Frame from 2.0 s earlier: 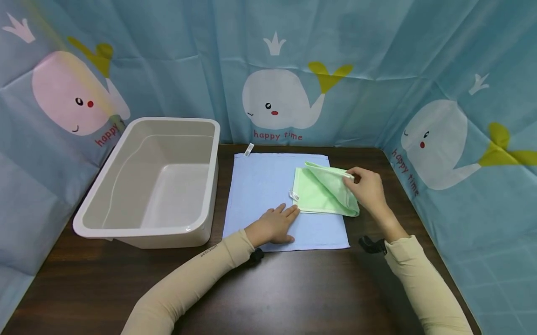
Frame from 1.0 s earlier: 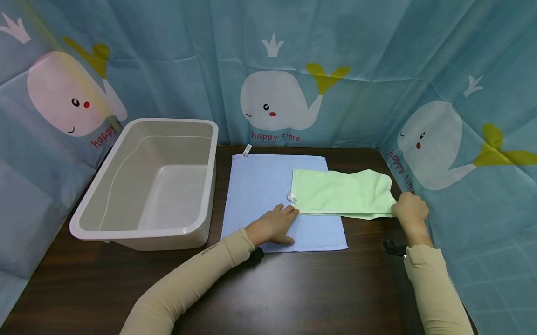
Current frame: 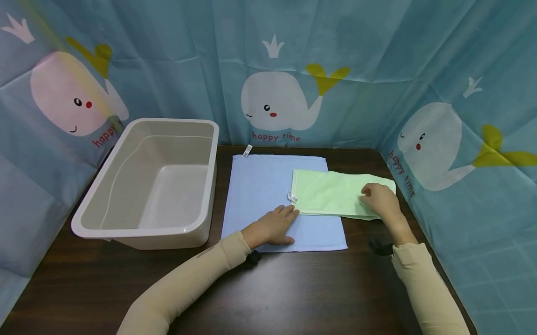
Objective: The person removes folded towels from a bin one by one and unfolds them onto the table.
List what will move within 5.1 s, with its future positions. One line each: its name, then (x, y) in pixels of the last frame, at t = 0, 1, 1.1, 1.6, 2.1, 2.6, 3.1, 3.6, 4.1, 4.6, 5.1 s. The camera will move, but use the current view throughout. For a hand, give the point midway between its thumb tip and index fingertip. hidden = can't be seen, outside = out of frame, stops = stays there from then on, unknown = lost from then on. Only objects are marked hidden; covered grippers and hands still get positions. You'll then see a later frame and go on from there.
left hand: (292, 228) (287, 240) (287, 240) (288, 240) (290, 239) (289, 238) (292, 238) (298, 232) stops
right hand: (359, 196) (300, 172) (300, 173) (303, 173) (302, 173) (298, 210) (300, 208) (304, 185) (306, 160) (314, 162) (365, 193)

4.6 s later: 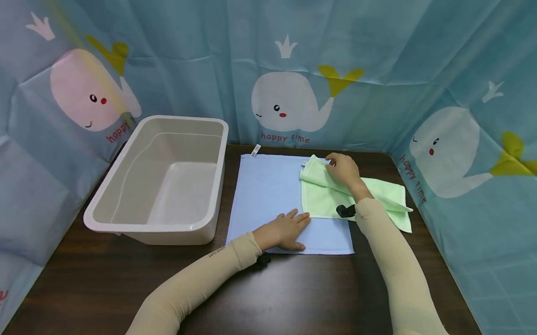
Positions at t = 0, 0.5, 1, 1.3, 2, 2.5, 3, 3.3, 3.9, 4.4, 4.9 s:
right hand: (322, 164) (374, 197) (374, 164) (371, 159) (317, 190) (301, 216) (303, 215) (303, 215) (306, 213) (371, 167) (370, 174)

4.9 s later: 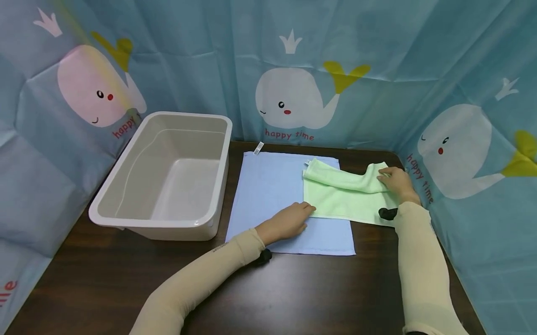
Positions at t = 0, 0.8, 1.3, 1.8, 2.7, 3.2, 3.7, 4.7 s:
light green towel: (356, 194) (354, 194) (355, 198) (352, 208) (354, 209) (353, 215) stops
left hand: (306, 218) (309, 207) (322, 220) (302, 253) (304, 261) (307, 279) (306, 280) (305, 248)

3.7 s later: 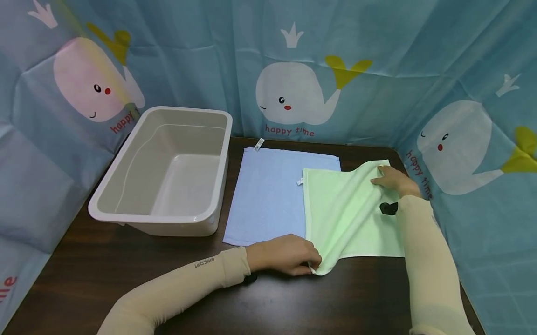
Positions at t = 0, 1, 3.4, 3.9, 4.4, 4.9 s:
light green towel: (355, 212) (353, 212) hidden hidden (367, 223) (367, 223)
left hand: (307, 275) (306, 244) (306, 243) unknown

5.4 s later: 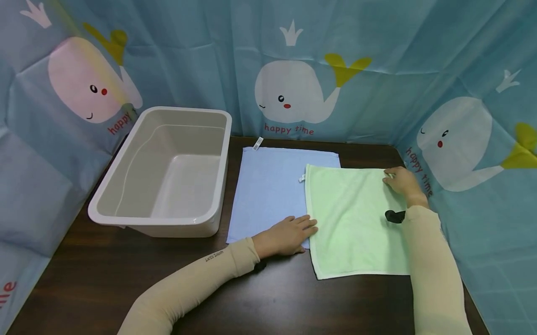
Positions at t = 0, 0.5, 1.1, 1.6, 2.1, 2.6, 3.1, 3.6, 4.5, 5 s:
right hand: (382, 175) (383, 175) (372, 167) (320, 170) (309, 167) (330, 163) (407, 208) (420, 232) (426, 239) (414, 229)

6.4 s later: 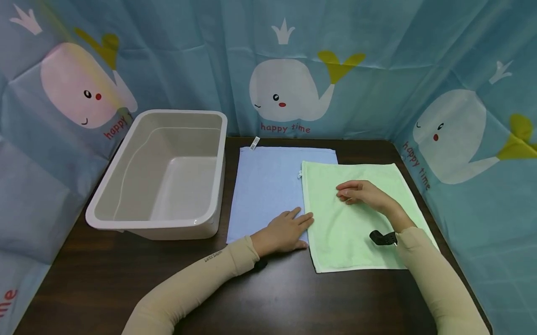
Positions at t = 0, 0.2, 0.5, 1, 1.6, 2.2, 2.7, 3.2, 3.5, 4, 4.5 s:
left hand: (307, 235) (306, 231) (308, 211) (320, 264) (315, 292) (318, 289) (316, 286) stops
right hand: (338, 191) (349, 184) (356, 171) (308, 162) (298, 160) unknown

